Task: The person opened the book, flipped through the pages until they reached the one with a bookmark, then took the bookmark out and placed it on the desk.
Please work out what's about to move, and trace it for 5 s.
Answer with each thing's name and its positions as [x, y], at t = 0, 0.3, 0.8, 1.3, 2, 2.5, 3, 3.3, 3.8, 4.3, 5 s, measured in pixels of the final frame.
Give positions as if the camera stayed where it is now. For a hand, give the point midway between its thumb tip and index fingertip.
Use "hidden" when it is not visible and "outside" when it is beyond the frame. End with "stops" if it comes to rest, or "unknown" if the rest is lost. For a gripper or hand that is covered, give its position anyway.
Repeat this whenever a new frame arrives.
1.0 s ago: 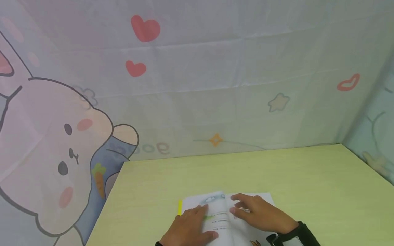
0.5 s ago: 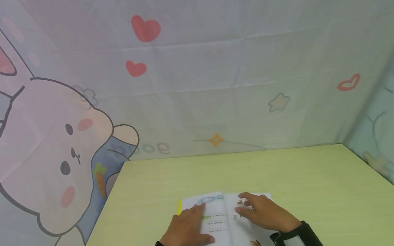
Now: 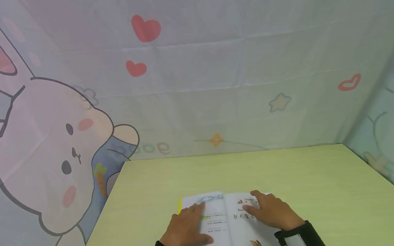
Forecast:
left hand: [213, 212] [212, 212] [213, 212] [213, 213] [213, 212] [213, 212] [213, 212] [213, 213] [213, 203] [216, 207] [210, 207]
right hand: [248, 194] [250, 194] [255, 196] [259, 196] [269, 186] [267, 190] [258, 190] [251, 190] [236, 199] [226, 206] [225, 209]

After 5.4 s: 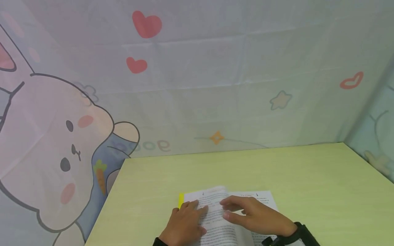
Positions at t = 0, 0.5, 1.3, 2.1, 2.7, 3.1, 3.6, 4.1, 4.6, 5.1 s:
white paper bookmark: [244, 234] [244, 234] [244, 234] [244, 234] [237, 224] [246, 222] [261, 222] [276, 222] [290, 222] [302, 221]
left hand: [212, 211] [212, 214] [210, 221] stops
right hand: [226, 202] [228, 200] [239, 201] [236, 199] [238, 201] [248, 195] [259, 195] [272, 193] [283, 191] [295, 194]

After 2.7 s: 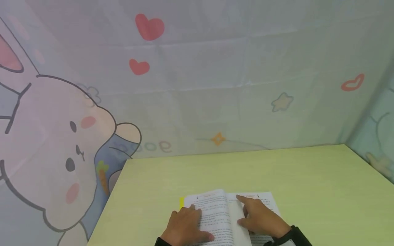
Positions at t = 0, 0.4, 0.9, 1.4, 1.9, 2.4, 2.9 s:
white paper bookmark: [239, 224] [248, 223] [263, 222] [278, 223] [292, 222] [304, 222] [304, 224]
right hand: [239, 202] [249, 196] [260, 196] [273, 194] [285, 192] [296, 196] [300, 203]

